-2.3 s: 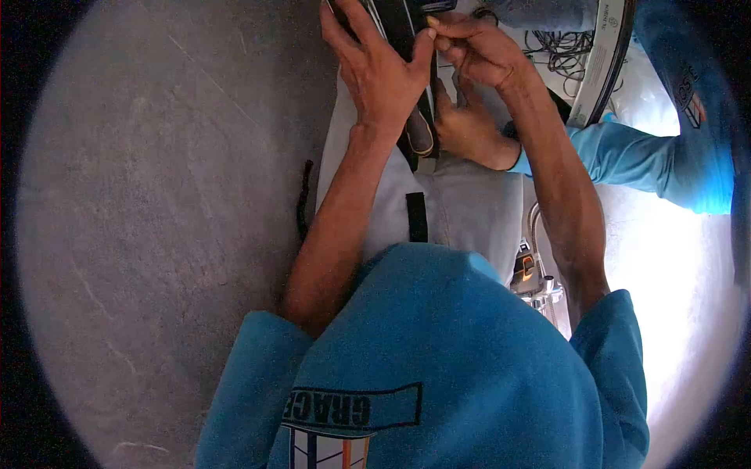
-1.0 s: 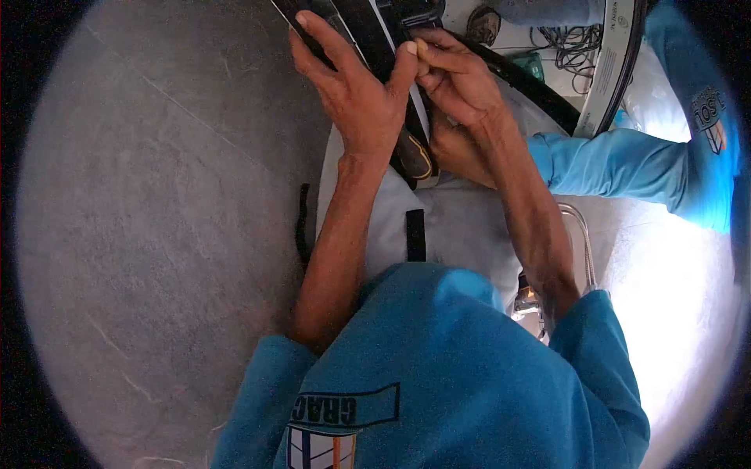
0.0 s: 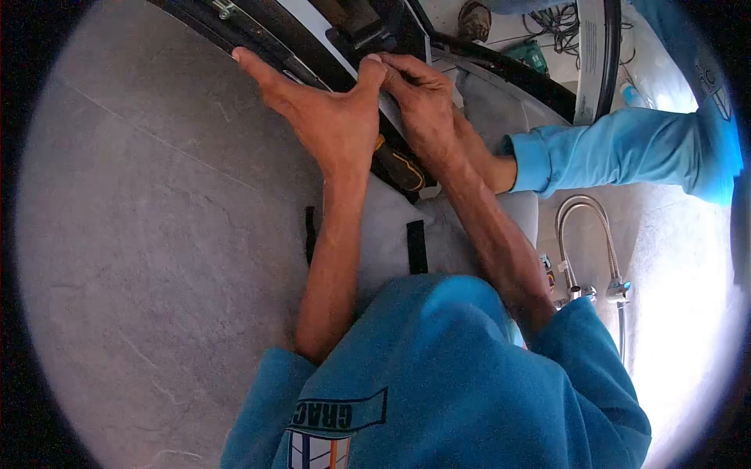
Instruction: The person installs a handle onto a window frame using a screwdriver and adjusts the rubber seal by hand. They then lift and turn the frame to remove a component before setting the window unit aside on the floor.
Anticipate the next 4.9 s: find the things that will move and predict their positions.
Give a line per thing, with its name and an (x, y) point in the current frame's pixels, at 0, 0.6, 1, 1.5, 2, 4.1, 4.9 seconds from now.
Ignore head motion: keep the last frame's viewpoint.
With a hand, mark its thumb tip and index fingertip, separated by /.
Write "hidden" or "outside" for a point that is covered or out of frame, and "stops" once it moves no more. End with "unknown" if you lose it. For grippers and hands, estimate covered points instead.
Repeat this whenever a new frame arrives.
black window sash with white tape: (334, 41) (330, 23) (324, 18) (302, 10) (302, 14) hidden hidden
small black screw cap: (383, 57) (372, 58) (370, 58) (357, 53) (358, 57) hidden hidden
right hand: (375, 71)/(372, 64) (372, 63)/(364, 64) (369, 64)/(369, 64) (360, 51)/(359, 63) (362, 61)/(364, 67) unknown

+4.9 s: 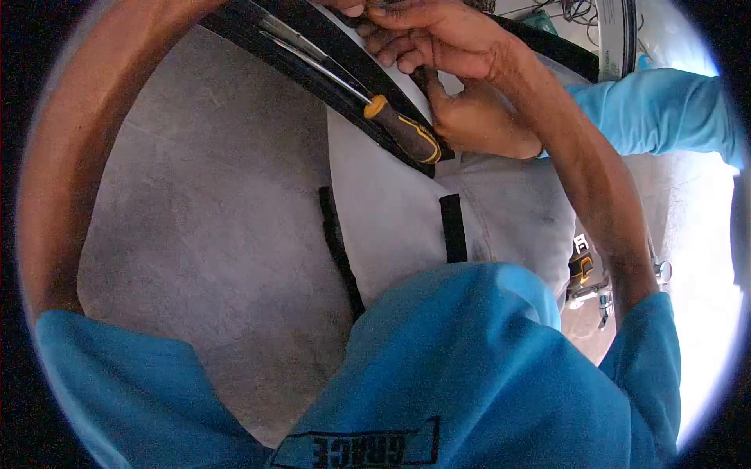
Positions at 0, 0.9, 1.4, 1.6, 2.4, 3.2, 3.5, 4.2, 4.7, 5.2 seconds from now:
black window sash with white tape: hidden (347, 57) outside outside outside (352, 52) (349, 53) outside outside outside
small black screw cap: hidden hidden hidden hidden (365, 11) (362, 7) (360, 8) (353, 14) (348, 19) (338, 18)

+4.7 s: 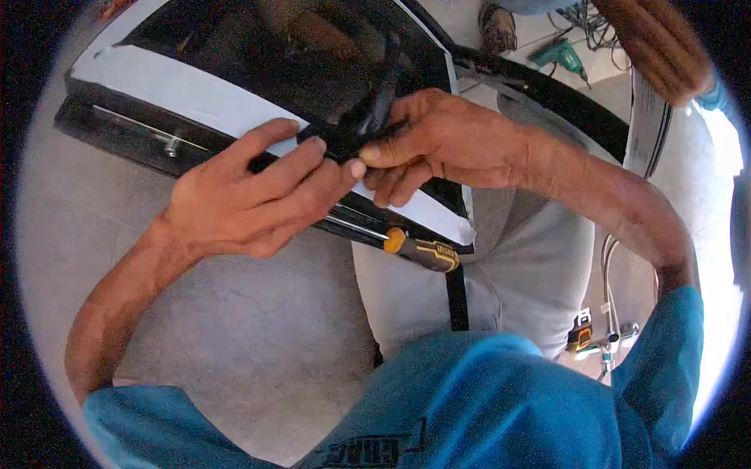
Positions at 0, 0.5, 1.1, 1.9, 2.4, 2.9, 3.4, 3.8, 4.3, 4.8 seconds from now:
black window sash with white tape: (299, 82) (304, 59) (338, 24) (403, 38) stops
small black screw cap: (363, 144) (352, 131) (369, 139) (462, 127) (472, 149) (479, 150) (466, 155) (471, 190) (465, 190) (453, 199)
left hand: (312, 200)/(345, 172) (300, 184)/(343, 156) (298, 165)/(390, 54) (434, 85)/(402, 73) (461, 154)/(424, 112) (487, 174)/(443, 115) (472, 177)/(450, 147) (474, 210)/(460, 188) (469, 205)/(451, 183) (449, 207)/(442, 191)
right hand: (363, 151)/(358, 164) (352, 154)/(356, 159) (372, 157)/(371, 161) (475, 127)/(435, 130) (490, 160)/(456, 147) (501, 163)/(466, 141) (483, 161)/(452, 142) (486, 212)/(482, 176) (473, 225)/(472, 188) (471, 227)/(467, 194)

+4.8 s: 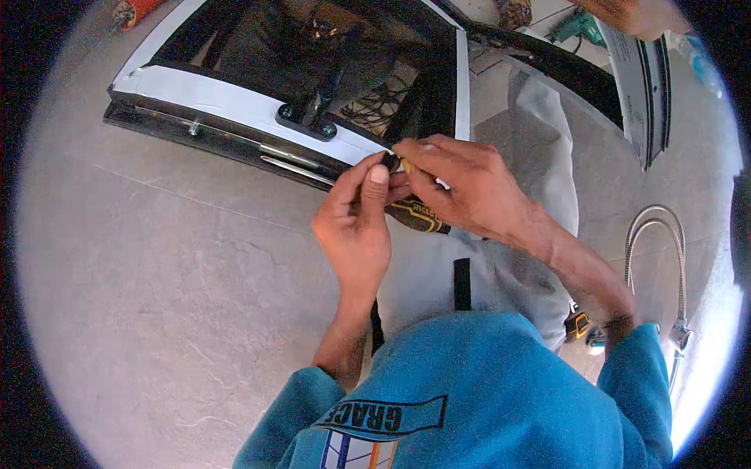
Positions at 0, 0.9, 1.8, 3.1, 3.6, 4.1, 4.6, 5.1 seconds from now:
black window sash with white tape: (307, 64) (307, 64) (307, 64) (307, 64) (307, 64) (297, 123) stops
small black screw cap: (391, 162) (391, 164) (365, 143) (338, 122) (338, 123) (339, 123) (335, 129) (333, 128)
left hand: (381, 167)/(384, 156) (386, 173)/(387, 157) (357, 155)/(362, 141) (264, 150)/(239, 142) (270, 147)/(249, 137) (338, 168)/(321, 154) (343, 170)/(324, 149) (340, 170)/(322, 148)
right hand: (409, 186)/(406, 157) (416, 168)/(399, 154) (389, 165)/(374, 136) (344, 133)/(345, 123) (346, 135)/(347, 121) (351, 134)/(348, 125) (344, 139)/(343, 123) (338, 136)/(340, 123)

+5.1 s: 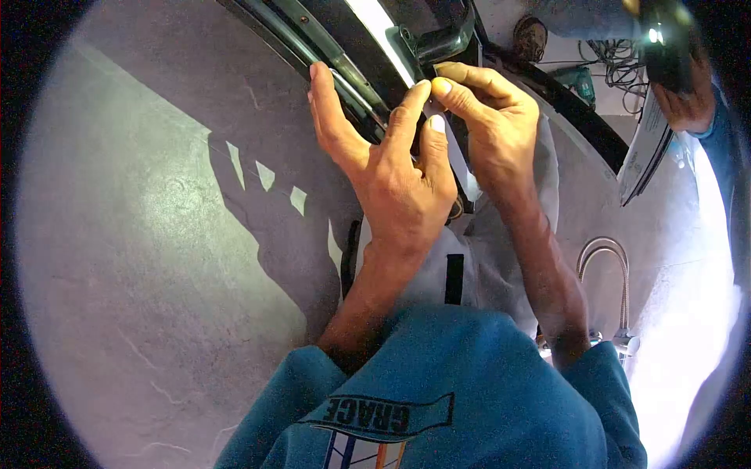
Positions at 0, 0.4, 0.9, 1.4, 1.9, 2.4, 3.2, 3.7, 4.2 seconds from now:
black window sash with white tape: (387, 53) (389, 51) (389, 41) (388, 40) (389, 37) (389, 38) (497, 75) (426, 117) (427, 112)
left hand: (434, 122)/(424, 88) (436, 121)/(428, 90) (455, 117)/(435, 88) (450, 116)/(433, 84) (427, 106)/(419, 84) (423, 105)/(414, 80) outside/(528, 2) (338, 112)/(442, 43) (336, 64)/(450, 51)
right hand: (441, 85)/(438, 73) (445, 88)/(444, 74) (451, 95)/(449, 78) (447, 90)/(443, 75) (442, 87)/(439, 71) (435, 85)/(438, 69) (481, 63)/(476, 49) (441, 64)/(436, 43) (434, 57)/(416, 58)

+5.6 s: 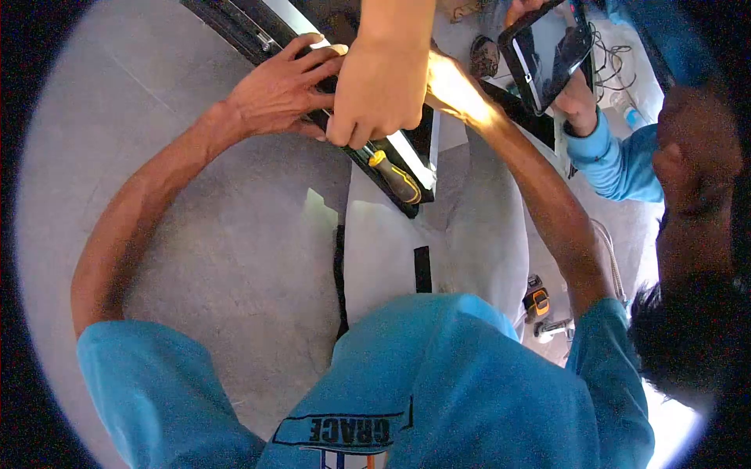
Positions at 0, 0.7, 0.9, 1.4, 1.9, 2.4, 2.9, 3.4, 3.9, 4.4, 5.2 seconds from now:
black window sash with white tape: (323, 29) (363, 80) (355, 45) (365, 46) (381, 40) (390, 94) (389, 64) (359, 73) (344, 59) (352, 50) (339, 59)
black window handle: hidden (380, 71) (380, 72) (383, 73) (387, 75) (391, 76) (384, 84) (385, 95) (384, 82) (382, 72) (381, 84)
left hand: (316, 130)/(341, 93) (320, 146)/(365, 101) (339, 141)/(388, 108) (340, 129)/(382, 91) (348, 130)/(387, 94) (340, 129)/(393, 109) (341, 121)/(385, 103) (325, 106)/(277, 97) (378, 104)/(281, 99) (386, 104)/(284, 95) (361, 104)/(284, 95)
right hand: (404, 75)/(394, 60) (390, 76)/(389, 51) (393, 75)/(392, 53) (393, 79)/(392, 49) (394, 79)/(394, 55) (390, 83)/(390, 57) (394, 90)/(384, 81) (399, 78)/(393, 93) (399, 59)/(398, 70) (395, 17)/(392, 36) (400, 92)/(405, 103)

